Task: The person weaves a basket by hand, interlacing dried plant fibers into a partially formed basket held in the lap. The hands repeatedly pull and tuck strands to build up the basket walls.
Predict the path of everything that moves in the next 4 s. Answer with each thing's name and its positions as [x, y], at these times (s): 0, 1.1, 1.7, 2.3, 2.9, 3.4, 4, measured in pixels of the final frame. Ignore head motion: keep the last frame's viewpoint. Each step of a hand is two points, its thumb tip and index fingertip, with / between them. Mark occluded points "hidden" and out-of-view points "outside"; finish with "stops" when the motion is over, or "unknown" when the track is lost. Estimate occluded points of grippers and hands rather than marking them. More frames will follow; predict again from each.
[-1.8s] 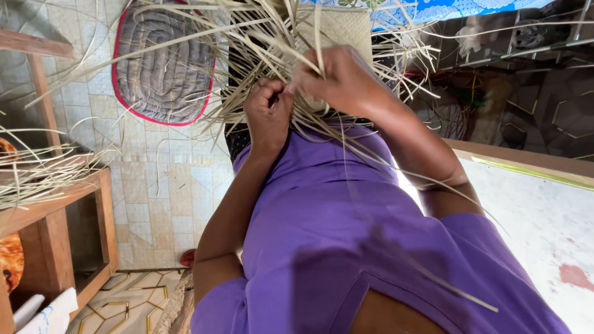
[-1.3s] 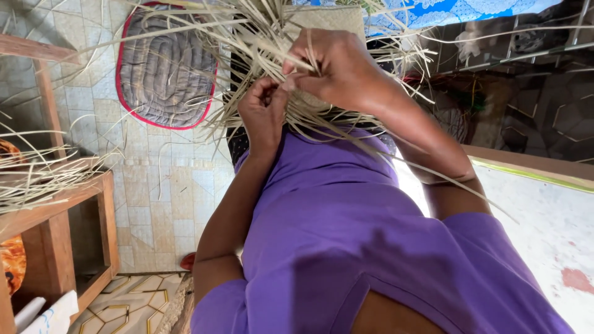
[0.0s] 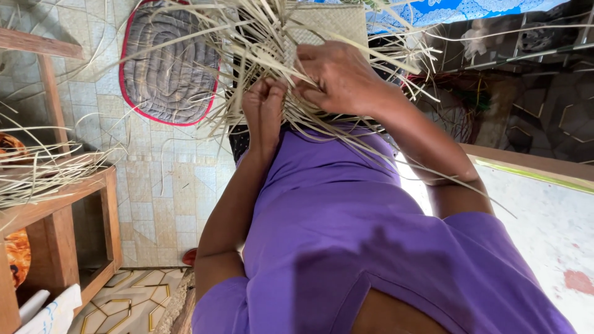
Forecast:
partially woven straw basket: [317, 58] [321, 59] [318, 57] [318, 58] [321, 58] [337, 61] [322, 59]
left hand: [280, 89]/[284, 92] [219, 22]/[214, 34] [287, 76]/[276, 111] [286, 77]/[281, 75] [290, 74]/[281, 99] [311, 75]/[309, 95] [281, 84]/[281, 100]
right hand: [301, 86]/[312, 88] [297, 127]/[325, 123] [293, 110]/[316, 112] [290, 69]/[285, 71] [274, 81]/[287, 72] [216, 228]/[228, 220] [244, 197]/[216, 184]

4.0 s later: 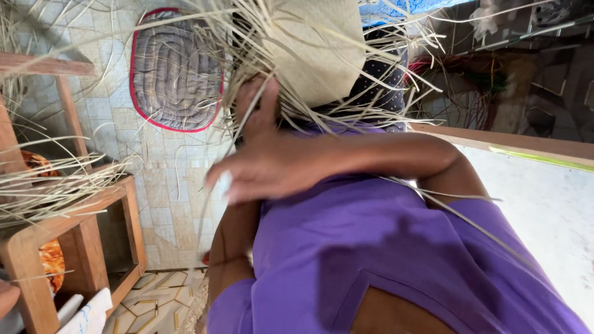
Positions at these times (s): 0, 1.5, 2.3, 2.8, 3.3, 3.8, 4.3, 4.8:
left hand: [271, 83]/[272, 98] [274, 91]/[277, 94] [277, 101]/[265, 116] [280, 101]/[281, 105] [276, 90]/[281, 96] [277, 88]/[273, 105] [275, 91]/[278, 91] [273, 86]/[275, 96]
right hand: [231, 200]/[203, 188] [284, 92]/[291, 104] [265, 81]/[268, 90] [287, 113]/[305, 116] [294, 102]/[305, 100] [258, 78]/[267, 86] [276, 79]/[268, 76] [290, 100]/[293, 97]

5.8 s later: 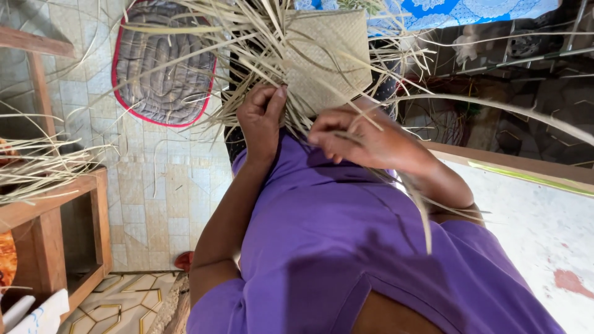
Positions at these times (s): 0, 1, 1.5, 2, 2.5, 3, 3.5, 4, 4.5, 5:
left hand: [279, 83]/[287, 103] [285, 95]/[277, 108] [283, 91]/[282, 95] [287, 94]/[284, 89] [282, 89]/[285, 101] [294, 82]/[289, 98] [283, 80]/[280, 105] [283, 80]/[276, 80] [285, 77]/[280, 74] [288, 76]/[277, 78]
right hand: [314, 138]/[315, 146] [257, 72]/[267, 87] [301, 71]/[286, 73] [281, 80]/[282, 68] [297, 93]/[298, 92] [341, 103]/[318, 118] [300, 141]/[302, 141] [286, 69]/[280, 68] [291, 73]/[283, 64] [296, 66]/[280, 75]

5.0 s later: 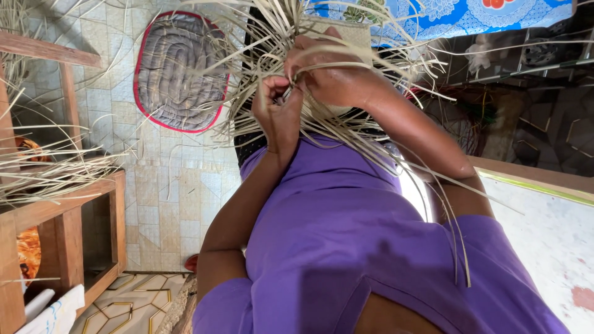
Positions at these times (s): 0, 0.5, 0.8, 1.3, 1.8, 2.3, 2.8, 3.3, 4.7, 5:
partially woven straw basket: [325, 69] [326, 70] [325, 68] [326, 68] [332, 73] [347, 72] [340, 70] [341, 75] [351, 74] [341, 73]
left hand: [301, 82]/[290, 83] [291, 90]/[292, 107] [294, 80]/[290, 77] [297, 77]/[292, 83] [298, 78]/[303, 82] [299, 95]/[296, 108] [303, 91]/[301, 87] [306, 88]/[296, 105] [297, 91]/[298, 89] [302, 93]/[304, 94]
right hand: [309, 72]/[293, 80] [308, 76]/[292, 68] [302, 72]/[288, 72] [298, 70]/[294, 74] [291, 74]/[303, 78] [261, 130]/[261, 122] [264, 134]/[268, 134] [253, 194]/[267, 191] [375, 105]/[393, 40] [353, 114]/[382, 37]

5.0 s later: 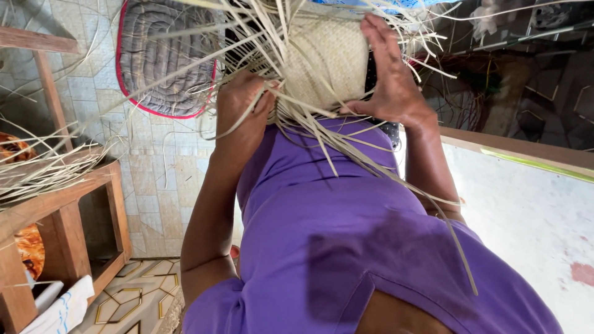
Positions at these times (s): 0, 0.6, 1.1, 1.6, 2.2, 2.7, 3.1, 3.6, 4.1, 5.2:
left hand: [277, 88]/[280, 89] [273, 91]/[274, 91] [265, 97]/[266, 104] [274, 102]/[277, 103] [275, 105]/[281, 110] [287, 106]/[288, 105] [286, 102]/[289, 103] [284, 102]/[287, 98] [280, 96]/[274, 113] [288, 92]/[283, 108]
right hand: [336, 107]/[363, 20] [333, 96]/[353, 21] [332, 84]/[328, 72] [259, 79]/[261, 88] [290, 125]/[306, 128] [299, 119]/[302, 119] [305, 115]/[310, 121] [257, 104]/[261, 101] [262, 74]/[277, 78] [277, 78]/[285, 92]

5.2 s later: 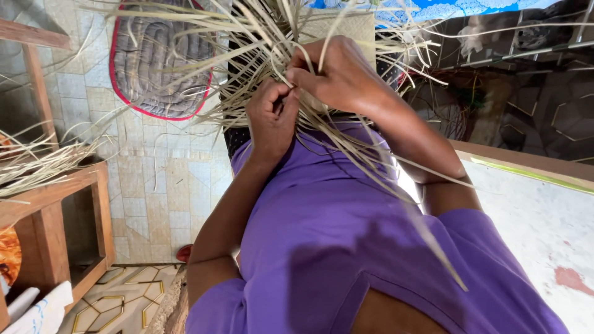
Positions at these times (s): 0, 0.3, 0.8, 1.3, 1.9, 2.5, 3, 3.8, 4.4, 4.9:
partially woven straw basket: [327, 63] [323, 59] [323, 59] [322, 57] [328, 58] [320, 65] [318, 63] [313, 58] [315, 61] [321, 59]
left hand: [296, 88]/[290, 103] [295, 85]/[292, 99] [291, 87]/[290, 96] [290, 83]/[293, 91] [295, 79]/[295, 88] [288, 67]/[276, 71] [196, 64]/[209, 71] [282, 80]/[274, 72] [284, 80]/[277, 78] [286, 81]/[285, 92]
right hand: [288, 72]/[295, 86] [283, 68]/[299, 85] [303, 77]/[295, 69] [295, 58]/[279, 62] [432, 159]/[398, 159] [298, 117]/[313, 116] [296, 120]/[311, 119] [287, 74]/[276, 69] [294, 74]/[293, 70] [229, 164]/[231, 172]

